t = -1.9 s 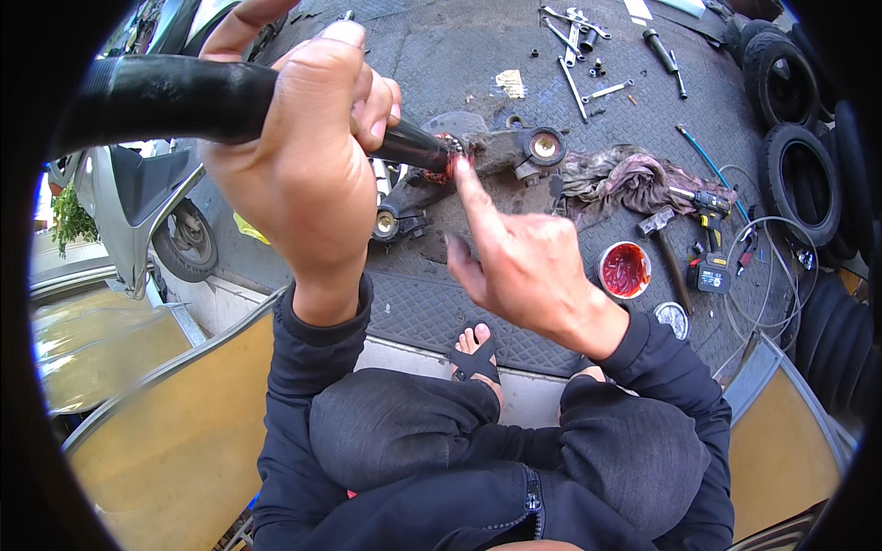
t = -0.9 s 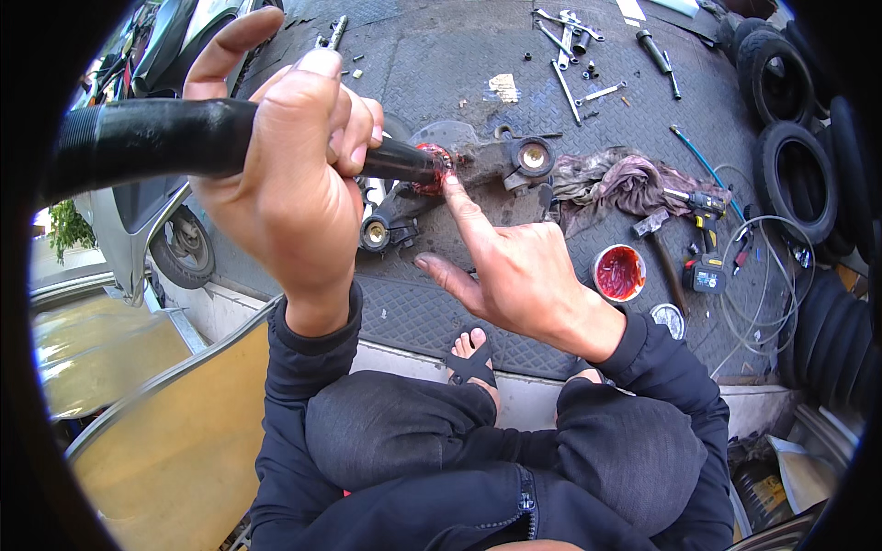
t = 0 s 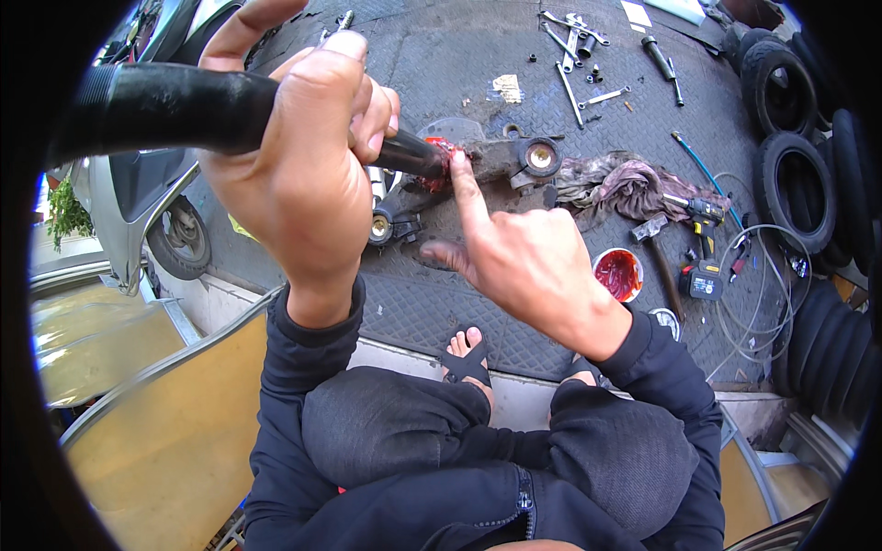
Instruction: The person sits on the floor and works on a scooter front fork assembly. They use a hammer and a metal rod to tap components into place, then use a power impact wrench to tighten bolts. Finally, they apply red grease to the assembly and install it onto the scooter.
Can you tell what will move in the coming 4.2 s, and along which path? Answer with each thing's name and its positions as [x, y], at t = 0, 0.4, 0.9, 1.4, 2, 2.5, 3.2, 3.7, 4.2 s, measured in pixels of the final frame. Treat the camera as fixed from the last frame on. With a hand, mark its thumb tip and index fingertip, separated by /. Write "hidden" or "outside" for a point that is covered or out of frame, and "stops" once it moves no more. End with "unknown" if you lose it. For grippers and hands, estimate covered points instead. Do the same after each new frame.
scooter front fork assembly: [438, 163] [432, 160] [429, 160] [451, 155] [450, 152] [468, 153] [420, 145] [438, 119] [417, 128]
dirty pinkish rag: [627, 187] [627, 187] [627, 187] [627, 187] [627, 187] [627, 187] [585, 195] [594, 193] [630, 197]
left hand: [334, 51]/outside [335, 45]/outside [348, 36]/outside [328, 39]/outside [335, 40]/outside [328, 40]/outside [235, 36]/[227, 59] [286, 14]/outside [265, 10]/[269, 19]
right hand: [439, 255]/[470, 160] [474, 232]/[468, 164] [443, 254]/[475, 163] [445, 255]/[471, 159] [454, 262]/[475, 170] [451, 264]/[479, 176] [596, 218]/[598, 192] [591, 198]/[603, 201] [639, 201]/[647, 203]

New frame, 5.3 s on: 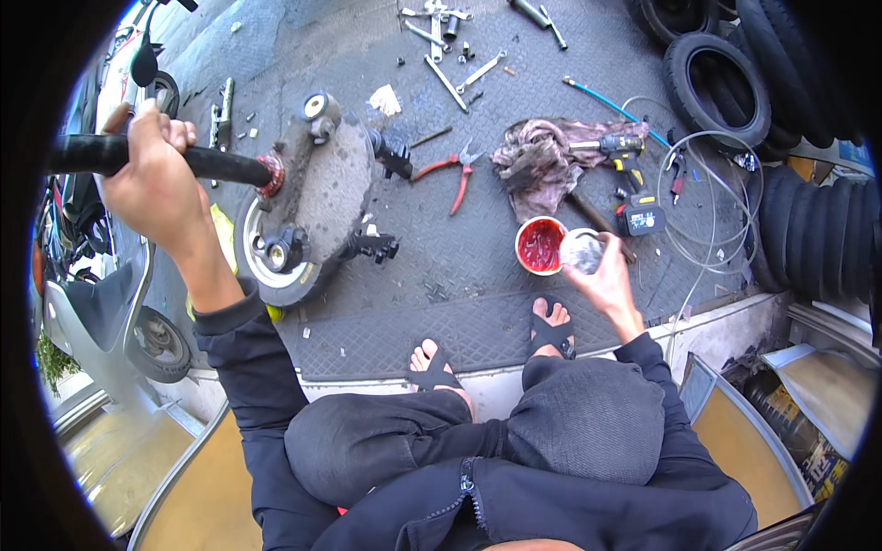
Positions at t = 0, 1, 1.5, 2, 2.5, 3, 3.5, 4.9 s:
scooter front fork assembly: [289, 176] [292, 176] [381, 169] [446, 169] [489, 184] [267, 197] [275, 165] [381, 138]
tub of red grease: [542, 245] [535, 237] [640, 224] [753, 363] [731, 437] hidden hidden hidden
round silver tub lid: [582, 252] [540, 242] [679, 235] [779, 368] [746, 442] hidden hidden hidden
left hand: [155, 105]/[140, 99] [179, 83]/[167, 89] unknown
right hand: [571, 271]/[601, 238] [543, 235]/[554, 215] [660, 229]/[663, 229] [748, 382]/[745, 381] [728, 445]/[725, 437] [765, 396]/[761, 388] [561, 115]/[557, 89] [387, 122]/[384, 120]

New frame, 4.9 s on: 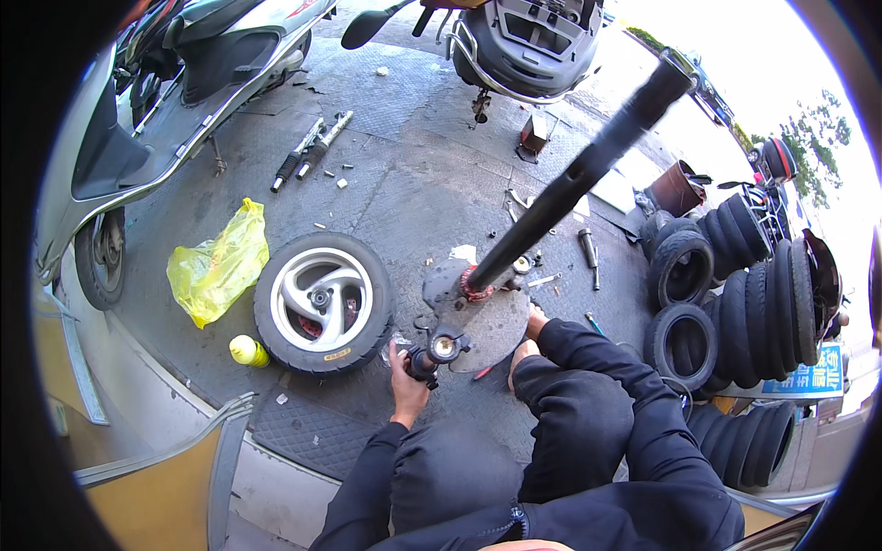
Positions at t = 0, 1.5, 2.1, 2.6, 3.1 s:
scooter front fork assembly: [471, 292] [482, 173] [477, 172] [458, 166] [446, 142]
left hand: [434, 375]/[398, 342] [416, 280]/[387, 257] [417, 271]/[406, 251] [427, 259]/[412, 245] [410, 242]/[390, 228]
right hand: [494, 289]/[485, 282] [481, 213]/[480, 217] [485, 203]/[481, 213] [483, 197]/[480, 201] [484, 174]/[478, 172]

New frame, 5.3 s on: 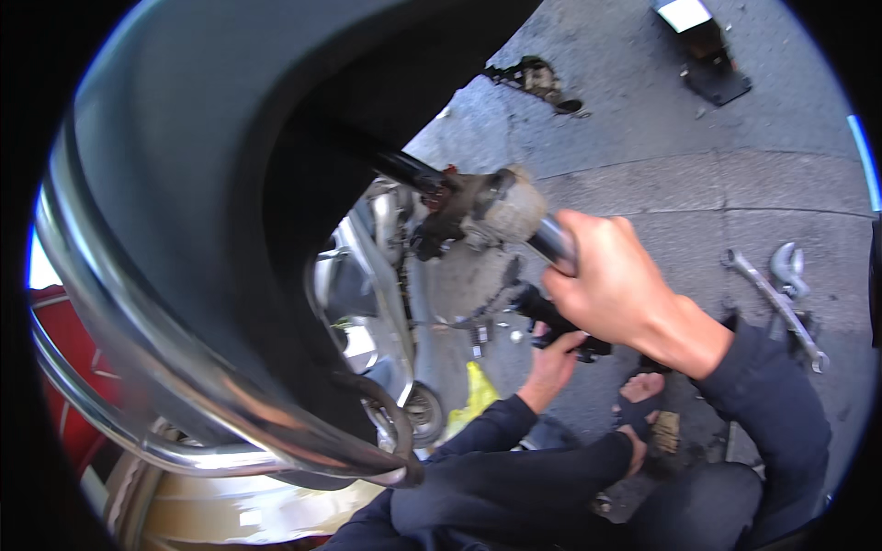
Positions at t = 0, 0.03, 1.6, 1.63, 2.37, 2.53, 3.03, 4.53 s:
scooter front fork assembly: [462, 209] [462, 206] [561, 274] [561, 274] [561, 274] [561, 274] [561, 274] hidden
scooter wheel with silver rim: [528, 464] [528, 464] [528, 464] [528, 464] [528, 464] [528, 464] [531, 469] [553, 480]
left hand: [578, 338]/[561, 308] [580, 332]/[562, 301] [631, 430]/[628, 404] [630, 443]/[630, 415] [574, 549]/[574, 539] [563, 529]/[563, 524] [540, 497]/[548, 485] [571, 509]/[573, 505]
right hand: [560, 268]/[563, 260] [559, 257]/[563, 250] [614, 435]/[618, 414] [606, 443]/[604, 423] [559, 480]/[563, 462] [566, 467]/[570, 457] [574, 509]/[602, 510] [571, 511]/[581, 509]

